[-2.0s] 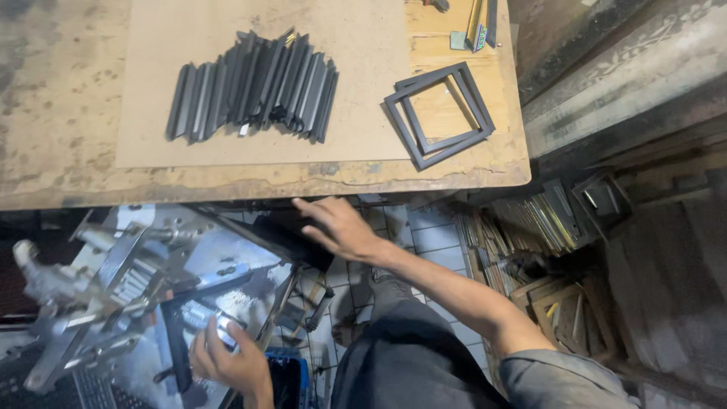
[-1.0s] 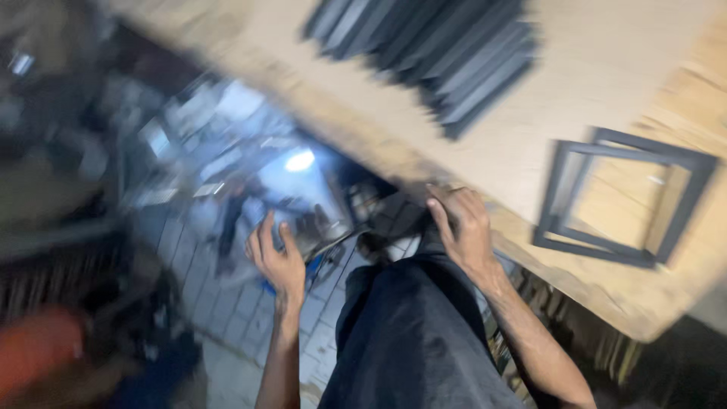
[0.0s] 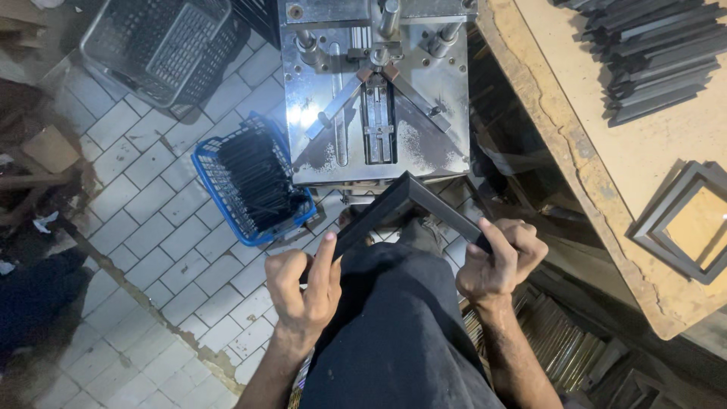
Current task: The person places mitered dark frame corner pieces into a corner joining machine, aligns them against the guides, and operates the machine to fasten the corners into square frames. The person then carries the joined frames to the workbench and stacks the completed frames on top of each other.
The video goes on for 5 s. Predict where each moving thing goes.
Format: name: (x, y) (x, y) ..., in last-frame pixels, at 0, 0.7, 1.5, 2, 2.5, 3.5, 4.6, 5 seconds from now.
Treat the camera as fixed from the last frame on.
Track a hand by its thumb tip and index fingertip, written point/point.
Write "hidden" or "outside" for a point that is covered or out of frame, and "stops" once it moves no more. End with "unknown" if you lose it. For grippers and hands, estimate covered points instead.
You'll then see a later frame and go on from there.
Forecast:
dark L-shaped frame half: (407, 186) (408, 221) (347, 319) (420, 197) (426, 195) outside (703, 139) (703, 139)
dark mitered frame strip: hidden hidden hidden hidden hidden hidden (595, 109) (454, 141)
left hand: (335, 247)/(329, 234) (331, 259)/(320, 250) (352, 221)/(336, 212) (362, 237)/(341, 212) (382, 249)/(364, 219) (532, 207)/(543, 188) (580, 131)/(577, 119) (462, 143)/(452, 130)
right hand: (473, 231)/(486, 220) (490, 272)/(494, 257) (440, 298)/(451, 308) (476, 257)/(496, 238) (490, 263)/(506, 241) outside (670, 204)/(686, 189) (597, 153)/(595, 133)

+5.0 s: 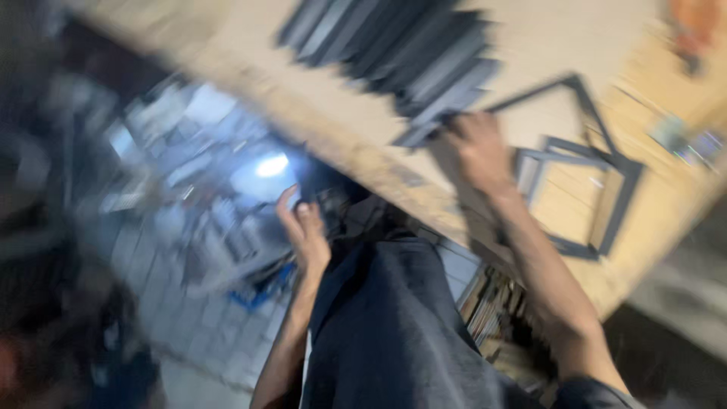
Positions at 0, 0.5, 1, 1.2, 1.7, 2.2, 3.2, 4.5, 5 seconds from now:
dark mitered frame strip: (302, 204) (209, 289) (214, 229) (207, 224) (214, 216) (217, 218) (213, 221) stops
dark mitered frame strip: (437, 123) (437, 123) (437, 123) (437, 123) (437, 123) (437, 123) hidden (280, 249) (254, 207)
small brown block: hidden hidden hidden (178, 216) hidden hidden (197, 198) stops
left hand: (307, 205)/(300, 192) (224, 293)/(201, 278) (219, 252)/(210, 238) (218, 235)/(205, 222) (221, 231)/(212, 225) (225, 230)/(213, 223) (220, 234)/(209, 230) stops
right hand: (454, 145)/(444, 127) (356, 170)/(357, 158) (211, 193)/(230, 179) (224, 199)/(243, 193) (228, 188)/(245, 187) (245, 212)/(259, 194) unknown

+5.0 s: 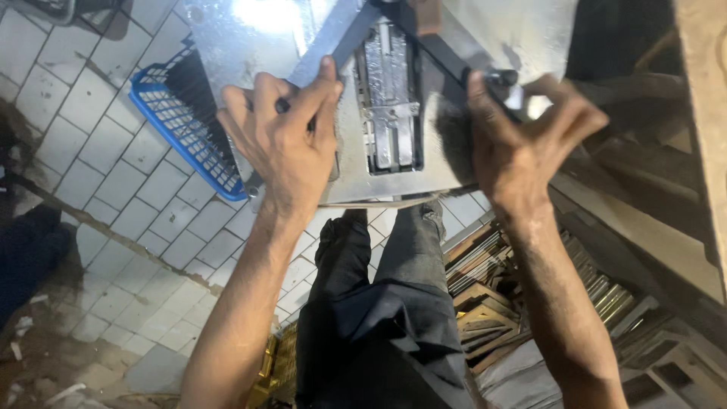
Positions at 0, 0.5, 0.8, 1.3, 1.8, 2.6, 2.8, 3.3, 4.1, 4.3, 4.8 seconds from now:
dark mitered frame strip: (341, 51) (340, 59) (342, 58) (340, 43) (341, 55) outside outside outside (316, 326) (270, 338) (257, 313)
dark mitered frame strip: (449, 59) (440, 55) (437, 55) (433, 45) (432, 58) outside outside outside (394, 287) (334, 305) (326, 293)
small brown block: outside outside outside outside outside outside outside outside outside outside (372, 1)
left hand: (340, 88)/(334, 65) (339, 95)/(334, 67) (341, 98)/(332, 72) (338, 82)/(330, 60) (337, 86)/(330, 65) outside outside outside (335, 303)/(322, 274) (284, 317)/(273, 290) (278, 298)/(265, 276)
right hand: (481, 99)/(474, 76) (468, 99)/(462, 68) (463, 92)/(458, 64) (460, 83)/(448, 53) (451, 94)/(445, 58) outside outside outside outside (396, 10)/outside outside

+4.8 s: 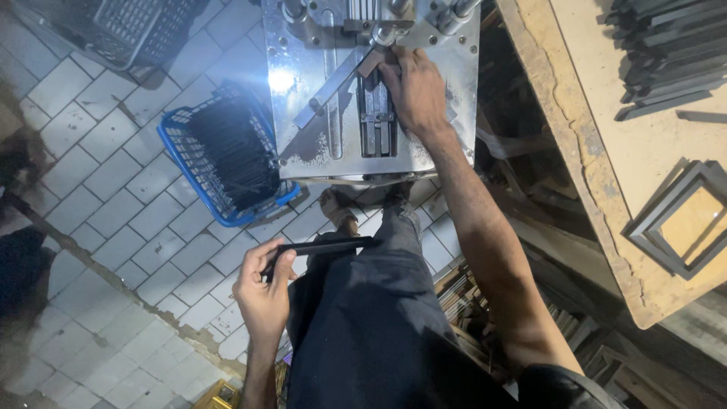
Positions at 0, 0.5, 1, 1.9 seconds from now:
dark mitered frame strip: (271, 264) (277, 260) (286, 265) (480, 196)
dark mitered frame strip: (327, 244) (333, 242) (338, 248) (511, 211)
small brown block: (370, 64) (359, 54) stops
left hand: (289, 251)/(280, 238) (299, 247)/(292, 235) (306, 254)/(299, 242) (500, 196)/(500, 175)
right hand: (381, 62)/(394, 43) (381, 49)/(393, 36) (378, 41)/(391, 18) (518, 239)/(538, 213)

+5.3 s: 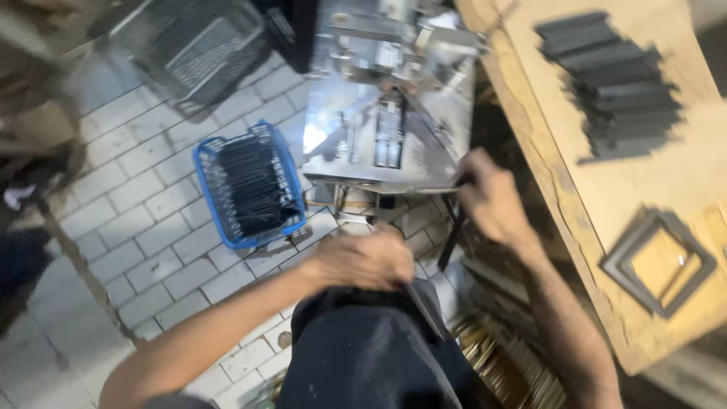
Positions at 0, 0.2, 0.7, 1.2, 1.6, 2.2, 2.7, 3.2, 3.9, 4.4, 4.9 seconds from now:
dark L-shaped frame half: (463, 199) (520, 175) (459, 166) (437, 147) (440, 145) (447, 150) (444, 152) (435, 153) (422, 185) (371, 213) (342, 150)
dark mitered frame strip: (369, 273) (277, 242) (361, 147) (366, 130) (369, 130) (372, 131) (373, 131) (369, 126) (394, 135) (426, 184) (416, 190)
dark mitered frame strip: (420, 307) (320, 205) (344, 222) (361, 193) (367, 194) (370, 194) (370, 195) (359, 192) (359, 201) (404, 151) (419, 134)
left hand: (378, 269)/(391, 265) (321, 206)/(316, 196) (347, 164)/(354, 147) (370, 139)/(366, 123) (370, 140)/(368, 125) (376, 141)/(371, 125) (376, 140)/(370, 127) (371, 135)/(365, 124) (373, 131)/(360, 102) (354, 171)/(349, 156) (365, 142)/(365, 129)
right hand: (465, 193)/(461, 175) (504, 178)/(515, 165) (432, 166)/(435, 150) (422, 153)/(425, 136) (427, 154)/(431, 137) (432, 155)/(435, 140) (430, 156)/(433, 140) (422, 145)/(422, 132) (410, 174)/(403, 144) (417, 166)/(433, 154) (427, 154)/(428, 139)

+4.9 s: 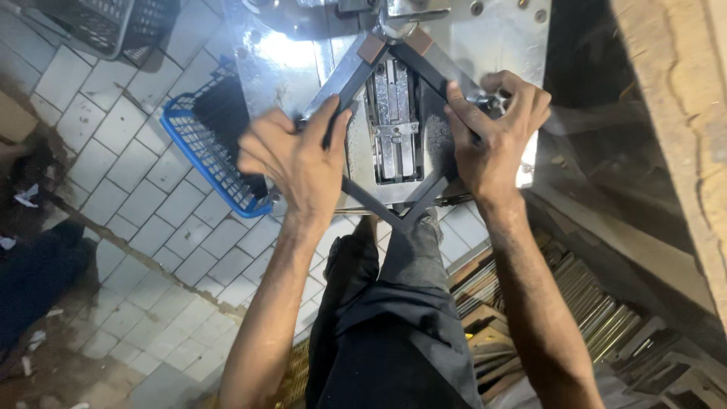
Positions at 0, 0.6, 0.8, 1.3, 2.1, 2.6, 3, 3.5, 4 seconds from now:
dark L-shaped frame half: (312, 142) (322, 142) (322, 142) (320, 137) (331, 145) (421, 204) outside outside outside
dark mitered frame strip: (437, 187) (439, 193) (440, 192) (435, 187) (430, 181) (581, 234) outside outside outside
dark mitered frame strip: (434, 80) (433, 87) (432, 88) (424, 79) (424, 69) (505, 152) outside outside outside
dark mitered frame strip: hidden hidden hidden hidden outside outside outside outside (624, 95)
left hand: (345, 123)/(339, 105) (354, 121)/(342, 101) (355, 120)/(343, 99) (356, 113)/(343, 97) (340, 107)/(324, 96) (452, 247)/(430, 231) outside outside (589, 124)/(574, 103)
right hand: (450, 114)/(449, 93) (450, 112)/(449, 89) (449, 112)/(448, 86) (446, 103)/(445, 83) (452, 113)/(483, 70) (554, 245)/(583, 221) outside outside outside

